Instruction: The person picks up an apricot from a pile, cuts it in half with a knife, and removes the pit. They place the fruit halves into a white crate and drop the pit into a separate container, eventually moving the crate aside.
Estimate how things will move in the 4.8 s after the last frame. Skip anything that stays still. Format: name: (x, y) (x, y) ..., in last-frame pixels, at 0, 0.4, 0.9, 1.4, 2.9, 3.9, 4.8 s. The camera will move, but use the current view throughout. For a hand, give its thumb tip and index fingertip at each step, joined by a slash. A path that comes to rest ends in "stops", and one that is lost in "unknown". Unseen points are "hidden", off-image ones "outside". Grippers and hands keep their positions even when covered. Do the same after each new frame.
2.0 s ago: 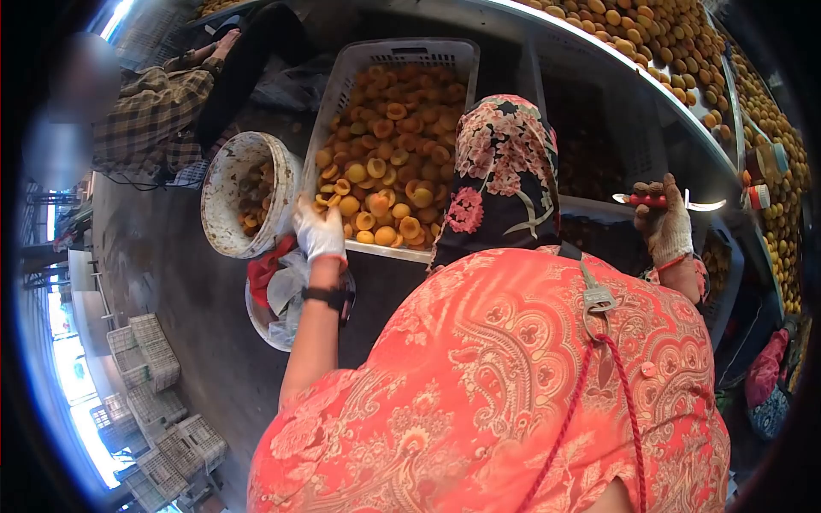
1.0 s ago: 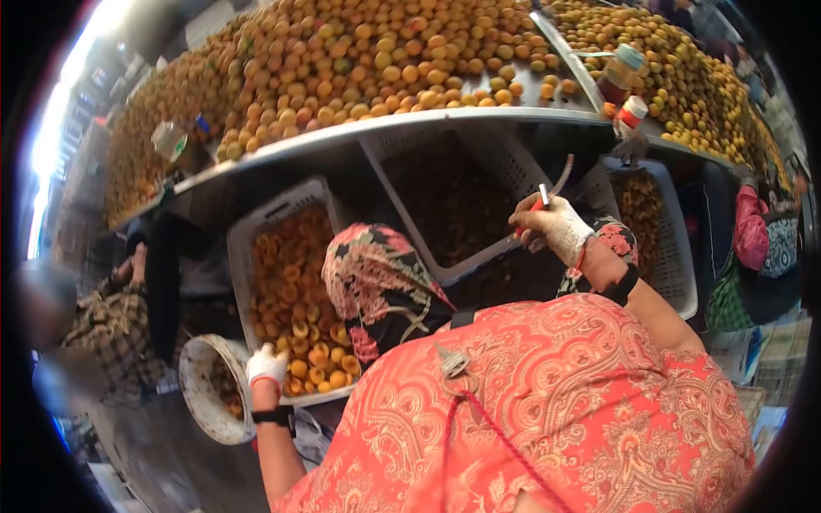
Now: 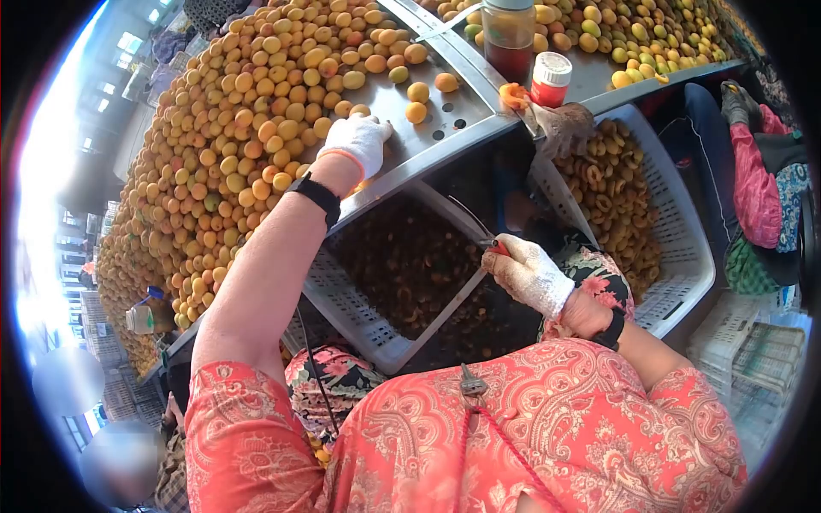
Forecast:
red-handled curved knife: (489, 242) (523, 238) (445, 406) (424, 423) (436, 394) (455, 370) (687, 198)
orange apricot: (361, 113) (424, 222) (373, 408) (345, 428) (329, 372) (425, 405) hidden
left hand: (371, 144)/(382, 136) (432, 243)/(428, 187) (394, 435)/(374, 379) (360, 449)/(335, 399) (300, 375)/(323, 348) (411, 408)/(428, 368) (297, 456)/(299, 444)
right hand: (485, 259)/(489, 265) (518, 260)/(513, 273) (446, 432)/(463, 412) (416, 451)/(437, 428) (430, 423)/(447, 398) (448, 389)/(439, 385) (700, 233)/(692, 220)

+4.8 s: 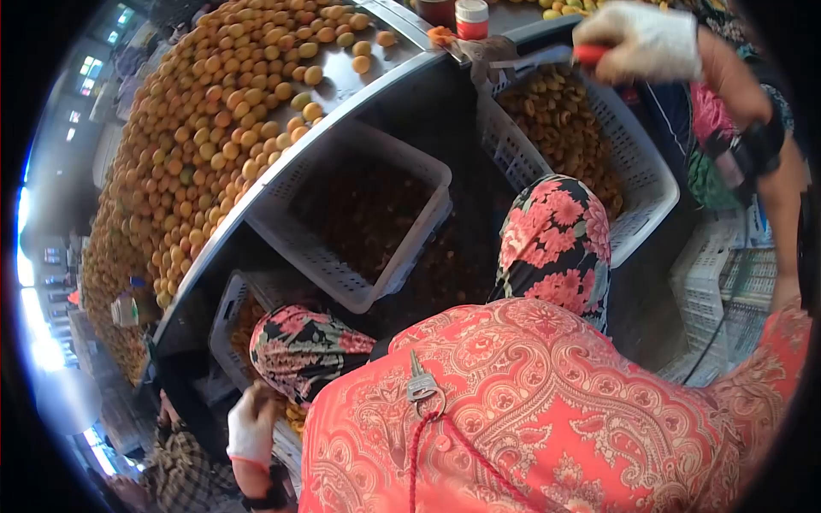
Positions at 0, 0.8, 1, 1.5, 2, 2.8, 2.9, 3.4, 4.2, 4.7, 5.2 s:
red-handled curved knife: (584, 54) (489, 153) (487, 155) (490, 149) (502, 115) (487, 136) (451, 154) (387, 267) (376, 256) (370, 265) (373, 238)
yellow-green apricot: hidden hidden hidden hidden (308, 72) (294, 92) (298, 123) (273, 247) (288, 224) (290, 224) (317, 200)
left hand: (269, 400)/(271, 389) (328, 174)/(334, 160) (316, 160)/(320, 153) (331, 226)/(335, 211) (298, 91)/(306, 67) (264, 94)/(291, 64) (279, 146)/(294, 91) (282, 285)/(278, 196) (323, 252)/(285, 197) (326, 248)/(279, 198) (298, 205)/(320, 184)
right hand: (607, 80)/(598, 74) (491, 164)/(494, 159) (492, 166)/(490, 160) (496, 161)/(496, 156) (519, 138)/(517, 126) (496, 175)/(502, 163) (464, 199)/(470, 187) (388, 303)/(412, 287) (375, 295)/(396, 287) (365, 299)/(395, 289) (371, 262)/(391, 251)

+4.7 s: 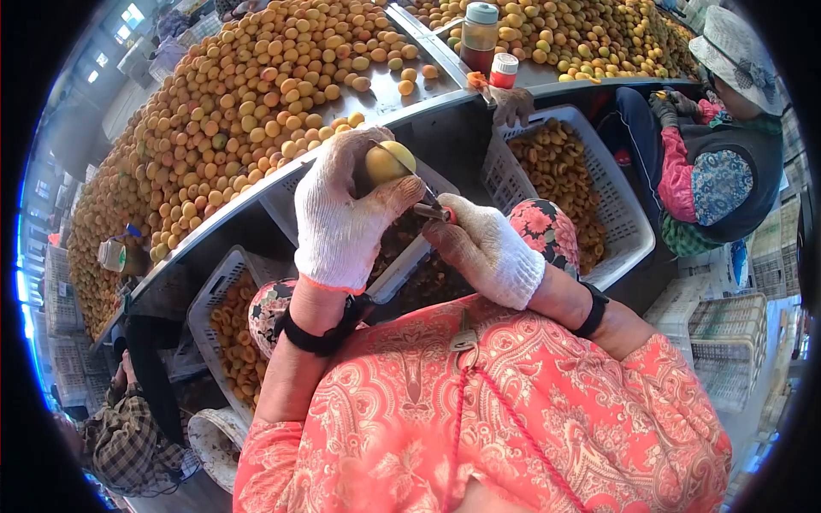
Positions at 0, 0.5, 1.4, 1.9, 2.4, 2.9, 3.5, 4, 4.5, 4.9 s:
red-handled curved knife: (435, 208) (434, 195) (433, 188) (425, 192) (459, 139) (424, 125) (406, 152) (364, 177) (373, 155) (396, 159)
yellow-green apricot: (390, 163) (407, 156) (416, 164) (408, 163) (438, 167) (406, 166) hidden hidden hidden hidden
left hand: (412, 185)/(387, 144) (398, 153)/(408, 148) (395, 150)/(415, 162) (380, 148)/(411, 160) (438, 179)/(440, 158) (408, 176)/(416, 186) (387, 169)/(423, 187) (379, 170)/(400, 212) (375, 160)/(405, 193) (367, 171)/(396, 189)
right hand: (429, 229)/(445, 233) (431, 210)/(442, 210) (430, 203)/(436, 204) (424, 210)/(430, 202) (446, 157)/(458, 160) (409, 142)/(422, 164) (399, 175)/(418, 174) (370, 196)/(383, 179) (375, 194)/(384, 167) (400, 188)/(400, 169)

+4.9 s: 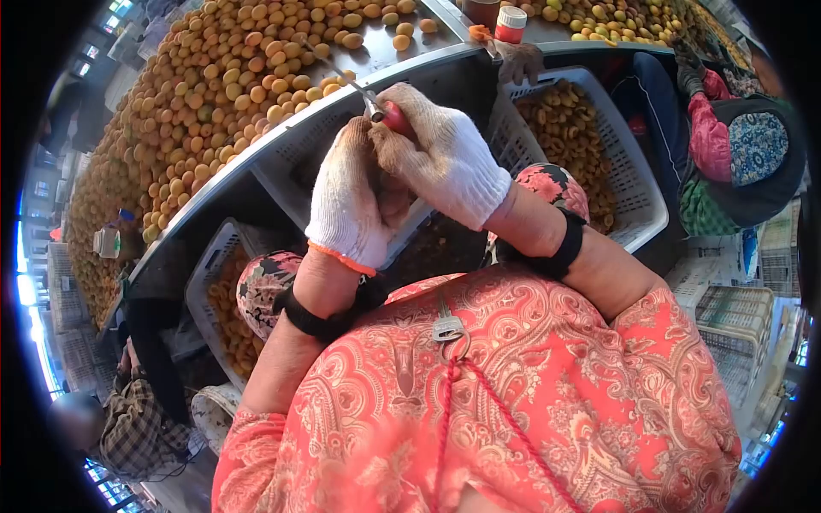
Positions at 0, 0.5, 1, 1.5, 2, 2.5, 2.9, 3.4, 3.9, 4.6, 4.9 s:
red-handled curved knife: (375, 106) (411, 108) (408, 148) (408, 153) (407, 153) (414, 153) (410, 146) (404, 142) (396, 150) (502, 63) (525, 80)
yellow-green apricot: hidden (354, 112) (353, 115) (366, 112) (363, 108) (347, 105) (350, 96) (349, 100) (361, 109) (365, 126) (375, 135)
left hand: (345, 123)/(379, 143) (352, 121)/(351, 94) (361, 129)/(350, 100) (371, 124)/(369, 105) (369, 120)/(369, 93) (345, 115)/(342, 79) (338, 111)/(339, 72) (347, 110)/(347, 78) (354, 101)/(348, 78) (345, 118)/(371, 97) (352, 122)/(380, 109)
right hand: (379, 140)/(381, 117) (418, 135)/(417, 128) (405, 169)/(414, 167) (401, 172)/(413, 163) (401, 174)/(417, 167) (405, 169)/(414, 164) (402, 165)/(414, 160) (400, 162)/(409, 156) (393, 163)/(406, 159) (458, 73)/(460, 77) (458, 85)/(435, 77)

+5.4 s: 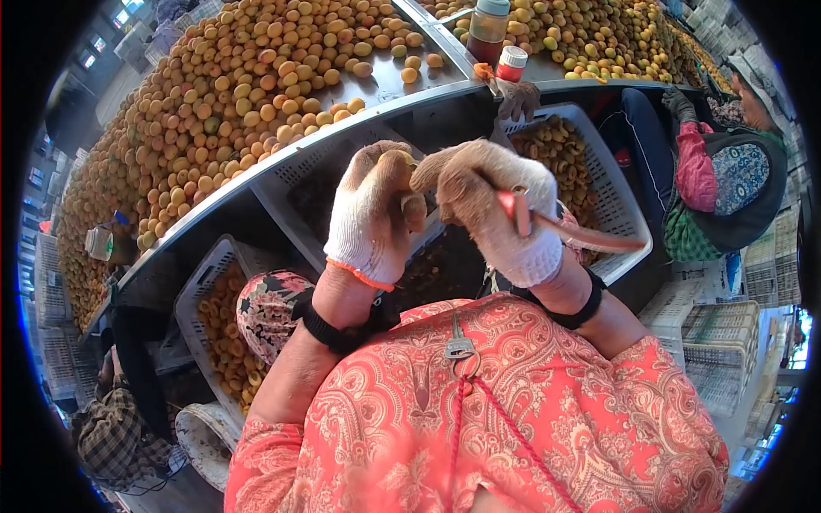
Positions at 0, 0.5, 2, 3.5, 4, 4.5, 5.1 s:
red-handled curved knife: (526, 213) (473, 236) (437, 189) (463, 145) (439, 152) (406, 188) (448, 150)
yellow-green apricot: (408, 167) hidden (413, 185) hidden hidden hidden (387, 167)
left hand: (398, 153)/(405, 153) (398, 167)/(405, 159) (410, 188)/(427, 192) (423, 172)/(421, 154) (387, 151)/(430, 177) (387, 169)/(423, 219) (388, 175)/(389, 146)
right hand: (438, 181)/(435, 182) (405, 216)/(406, 202) (427, 216)/(415, 176) (432, 147)/(429, 161) (417, 149)/(439, 156) (397, 203)/(412, 180) (441, 166)/(433, 166)

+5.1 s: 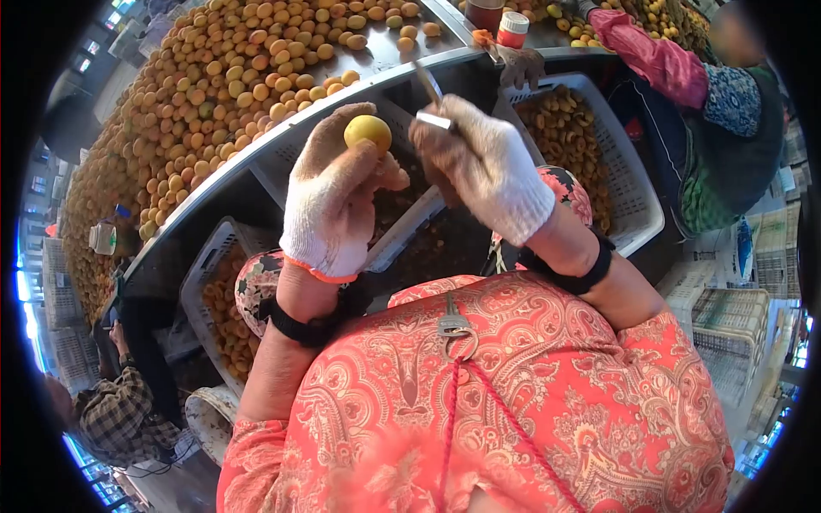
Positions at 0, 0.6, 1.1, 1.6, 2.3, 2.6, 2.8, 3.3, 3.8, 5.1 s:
red-handled curved knife: (435, 113) (409, 161) (396, 169) (394, 159) (411, 126) (409, 144) (416, 133) (456, 107) (450, 83) (475, 90)
yellow-green apricot: (368, 135) (358, 132) (355, 139) (362, 137) hidden hidden hidden hidden hidden (449, 166)
left hand: (367, 143)/(371, 113) (360, 142)/(362, 106) (356, 142)/(355, 115) (350, 130)/(360, 113) (375, 131)/(401, 135) (370, 133)/(393, 134) (378, 138)/(398, 131) (428, 157)/(420, 120) (422, 132)/(415, 99) (434, 158)/(444, 142)
right hand: (426, 131)/(419, 132) (402, 182)/(411, 170) (392, 189)/(405, 177) (387, 182)/(405, 173) (389, 150)/(407, 123) (402, 171)/(401, 133) (400, 164)/(405, 139) (434, 106)/(429, 122) (429, 90)/(411, 115) (447, 96)/(439, 106)

